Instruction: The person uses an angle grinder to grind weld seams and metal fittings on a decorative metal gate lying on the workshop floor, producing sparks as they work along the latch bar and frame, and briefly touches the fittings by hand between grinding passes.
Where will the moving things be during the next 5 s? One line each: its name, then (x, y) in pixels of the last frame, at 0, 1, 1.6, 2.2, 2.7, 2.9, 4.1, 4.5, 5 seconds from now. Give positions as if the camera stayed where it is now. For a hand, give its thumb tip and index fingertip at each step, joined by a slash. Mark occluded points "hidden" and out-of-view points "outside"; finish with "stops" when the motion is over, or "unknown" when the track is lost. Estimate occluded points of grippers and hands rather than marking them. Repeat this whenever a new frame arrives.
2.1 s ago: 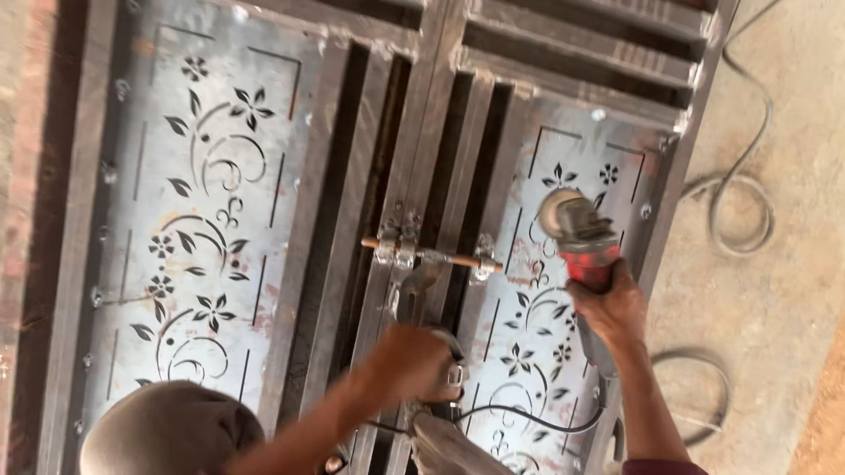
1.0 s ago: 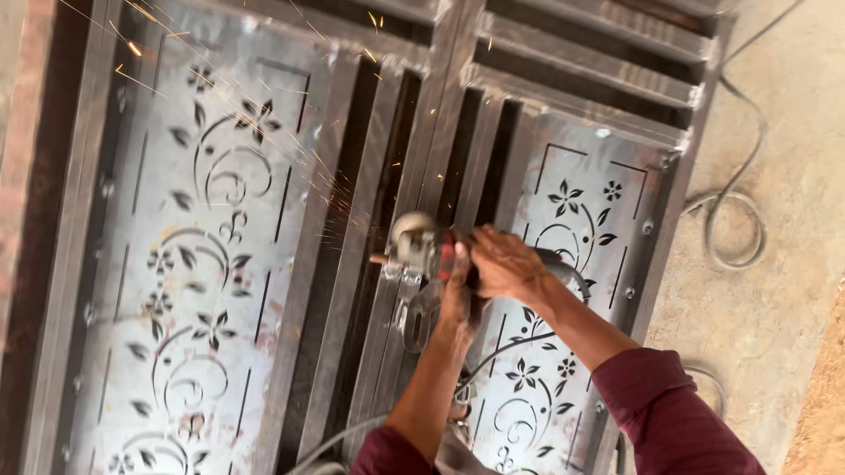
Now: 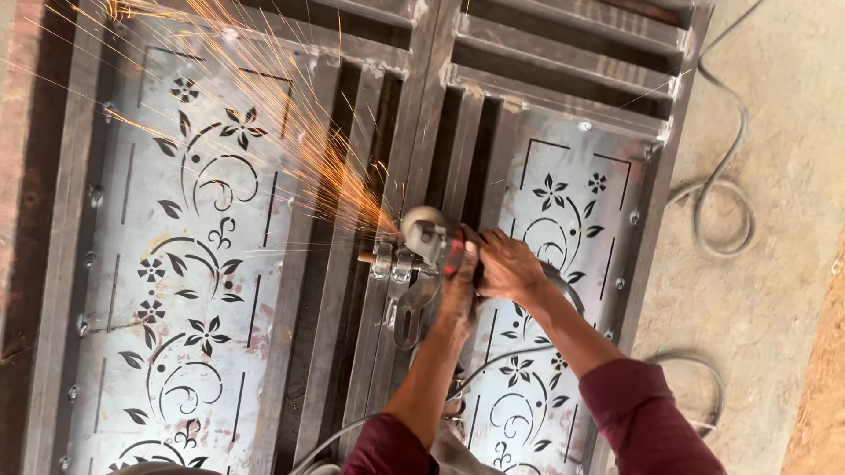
red and grey angle grinder: (453, 251) (435, 241) (418, 238) (395, 236) (408, 223) (420, 221) (506, 288) (553, 301) (486, 270)
slotted metal latch handle with bolt: (412, 306) (412, 306) (412, 306) hidden hidden hidden (412, 302) (412, 218) (412, 218)
left hand: (470, 249)/(466, 241) (453, 231)/(458, 233) (428, 224)/(449, 218) (394, 225)/(424, 203) (407, 203)/(449, 191) (422, 201)/(454, 202) (413, 337)/(427, 343) (423, 297)/(434, 304) (517, 257)/(507, 254)
right hand: (469, 271)/(461, 213) (458, 269)/(450, 215) (453, 262)/(428, 207) (438, 242)/(407, 212) (452, 230)/(420, 195) (452, 230)/(428, 188) (515, 320)/(532, 283) (538, 332)/(569, 306) (504, 300)/(510, 253)

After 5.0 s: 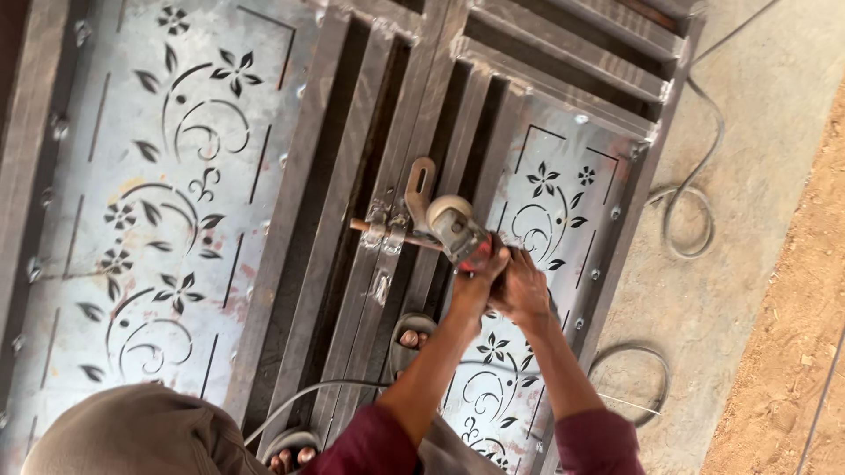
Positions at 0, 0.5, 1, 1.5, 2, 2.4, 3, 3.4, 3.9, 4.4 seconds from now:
red and grey angle grinder: (474, 252) (462, 244) (462, 243) (460, 243) (457, 240) (457, 237) (455, 237) (455, 239) (463, 242) (462, 242)
left hand: (510, 239)/(496, 238) (495, 228)/(489, 222) (494, 229)/(482, 225) (494, 230)/(482, 223) (489, 227)/(479, 223) (486, 228)/(476, 221) (486, 227)/(475, 225) (487, 228)/(478, 226) (496, 230)/(492, 226) (492, 238)/(484, 235)
right hand: (487, 283)/(497, 238) (484, 275)/(485, 222) (478, 281)/(481, 222) (480, 275)/(481, 222) (477, 271)/(478, 217) (481, 263)/(477, 222) (477, 269)/(480, 223) (482, 263)/(478, 223) (485, 266)/(487, 234) (485, 263)/(485, 219)

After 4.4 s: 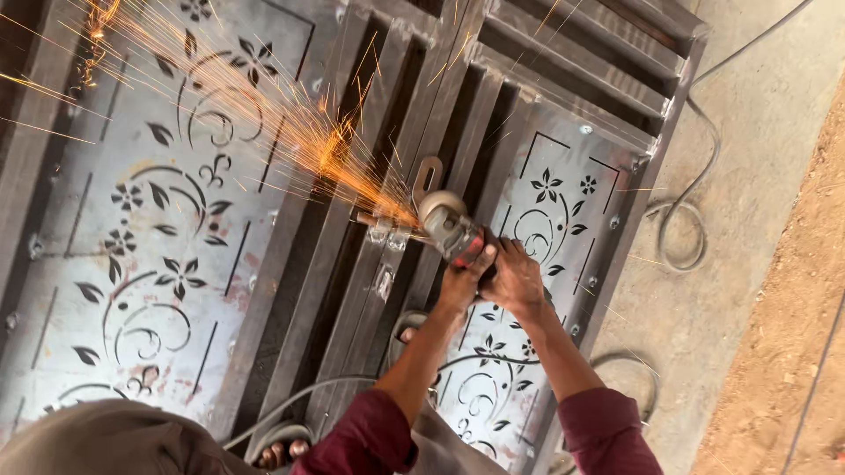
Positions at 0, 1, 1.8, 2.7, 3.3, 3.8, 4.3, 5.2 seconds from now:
left hand: (497, 240)/(487, 238) (501, 242)/(487, 228) (505, 256)/(497, 246) (505, 255)/(496, 245) (500, 250)/(492, 242) (493, 251)/(484, 251) (492, 252)/(483, 249) (495, 244)/(488, 236)
right hand: (485, 267)/(488, 224) (480, 283)/(491, 235) (481, 290)/(496, 238) (494, 283)/(497, 238) (480, 287)/(493, 248) (478, 273)/(483, 236) (481, 272)/(487, 233) (481, 272)/(489, 239)

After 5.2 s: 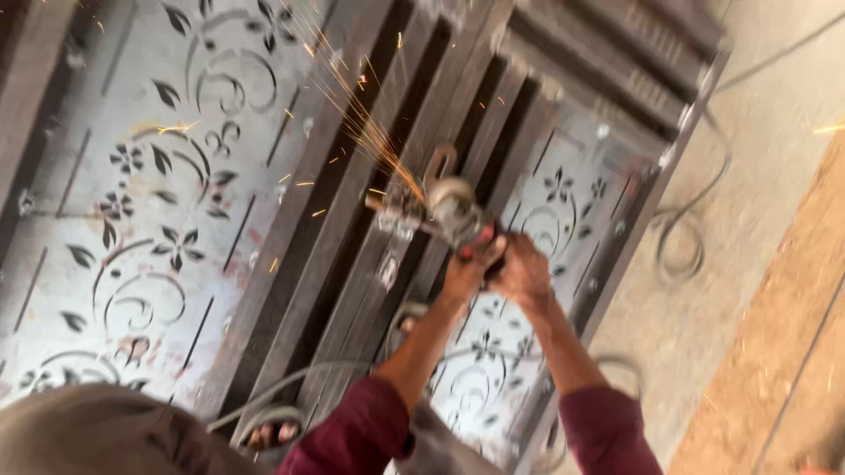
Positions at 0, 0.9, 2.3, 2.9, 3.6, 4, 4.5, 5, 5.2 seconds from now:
left hand: (503, 237)/(494, 228) (495, 237)/(488, 230) (504, 240)/(486, 222) (501, 237)/(482, 223) (509, 232)/(497, 220) (511, 241)/(496, 231) (514, 246)/(494, 227) (512, 248)/(493, 234) (514, 253)/(496, 239)
right hand: (483, 264)/(495, 231) (483, 258)/(489, 228) (485, 266)/(493, 220) (480, 265)/(489, 219) (475, 280)/(494, 221) (484, 283)/(499, 227) (483, 274)/(502, 227) stops

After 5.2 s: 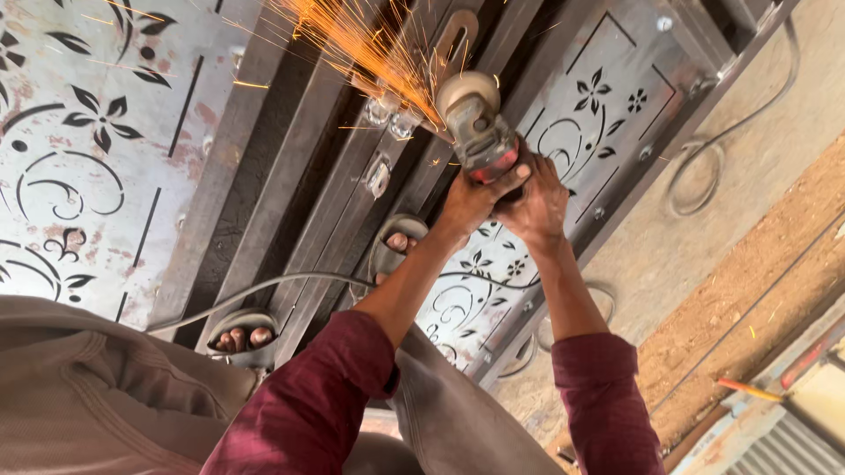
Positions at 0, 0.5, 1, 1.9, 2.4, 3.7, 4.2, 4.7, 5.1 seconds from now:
red and grey angle grinder: (490, 156) (495, 163) (491, 166) (489, 161) (531, 195) (503, 189) (507, 174) (519, 156) (494, 143)
left hand: (532, 164)/(509, 145) (534, 168)/(508, 147) (531, 172)/(511, 156) (528, 168)/(510, 156) (555, 215)/(526, 226) (524, 207)/(501, 211) (534, 185)/(502, 204) (541, 170)/(520, 193) (534, 143)/(518, 131)
right hand: (484, 188)/(516, 135) (504, 183)/(521, 143) (495, 190)/(522, 143) (501, 186)/(521, 133) (541, 224)/(554, 196) (509, 226)/(530, 176) (516, 209)/(534, 164) (530, 193)/(546, 157) (506, 187)/(522, 137)

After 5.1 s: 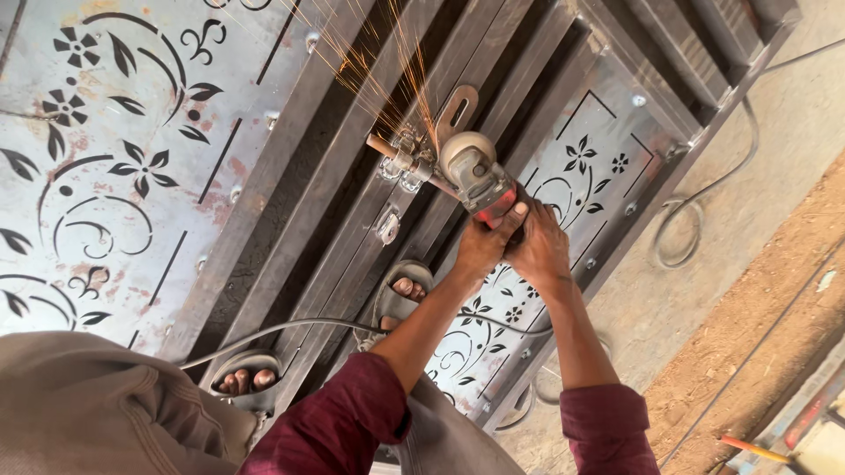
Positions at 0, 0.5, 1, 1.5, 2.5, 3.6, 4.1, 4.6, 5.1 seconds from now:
red and grey angle grinder: (491, 199) (486, 196) (481, 198) (483, 201) (485, 210) (474, 197) (474, 194) (478, 200) (479, 199)
left hand: (528, 201)/(513, 189) (526, 197)/(506, 181) (520, 198)/(500, 188) (521, 202)/(501, 191) (521, 215)/(499, 202) (507, 204)/(489, 195) (503, 203)/(487, 194) (509, 210)/(490, 198) (514, 209)/(493, 196)
right hand: (502, 238)/(516, 194) (497, 231)/(515, 177) (494, 225)/(509, 176) (494, 235)/(510, 183) (494, 235)/(511, 189) (488, 225)/(501, 178) (479, 237)/(502, 182) (483, 236)/(505, 187) (487, 229)/(505, 186)

